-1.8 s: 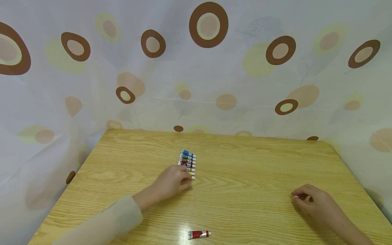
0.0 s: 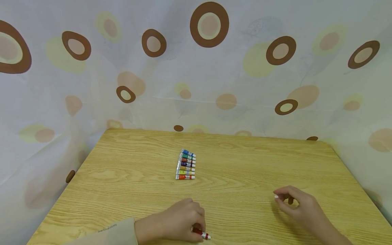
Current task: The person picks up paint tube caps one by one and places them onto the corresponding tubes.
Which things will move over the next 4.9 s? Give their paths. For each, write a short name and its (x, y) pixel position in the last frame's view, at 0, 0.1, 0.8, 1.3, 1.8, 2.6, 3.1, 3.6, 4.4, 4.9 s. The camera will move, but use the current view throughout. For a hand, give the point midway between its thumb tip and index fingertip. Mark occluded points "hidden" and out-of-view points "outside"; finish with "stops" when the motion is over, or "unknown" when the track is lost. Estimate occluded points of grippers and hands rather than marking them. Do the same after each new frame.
dark red paint tube: (200, 233) (200, 233) (204, 210) (209, 192) (215, 186) (218, 187) stops
small white tube cap: (276, 197) (275, 197) (267, 195) (252, 191) (236, 188) (229, 188) stops
left hand: (208, 232) (208, 231) (210, 208) (215, 192) (221, 186) (225, 187) (226, 185) stops
right hand: (276, 195) (275, 196) (268, 193) (253, 190) (239, 187) (232, 187) stops

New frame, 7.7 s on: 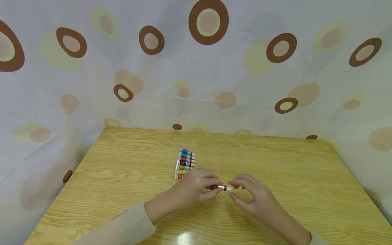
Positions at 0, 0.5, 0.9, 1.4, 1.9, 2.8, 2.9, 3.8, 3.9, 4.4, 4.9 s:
dark red paint tube: (218, 187) (218, 188) (218, 188) (218, 187) (218, 188) (218, 187) (218, 187) (205, 184) (202, 183) (187, 180) (186, 180)
small white tube cap: (229, 189) (230, 190) (230, 189) (229, 188) (228, 189) (228, 189) (227, 188) (215, 184) (212, 184) (195, 180) (192, 180)
left hand: (225, 186) (225, 187) (226, 186) (225, 187) (225, 186) (224, 186) (224, 185) (213, 184) (210, 183) (195, 179) (193, 180)
right hand: (232, 187) (232, 188) (232, 189) (232, 188) (231, 189) (230, 188) (229, 188) (229, 183) (231, 182) (242, 175) (248, 174)

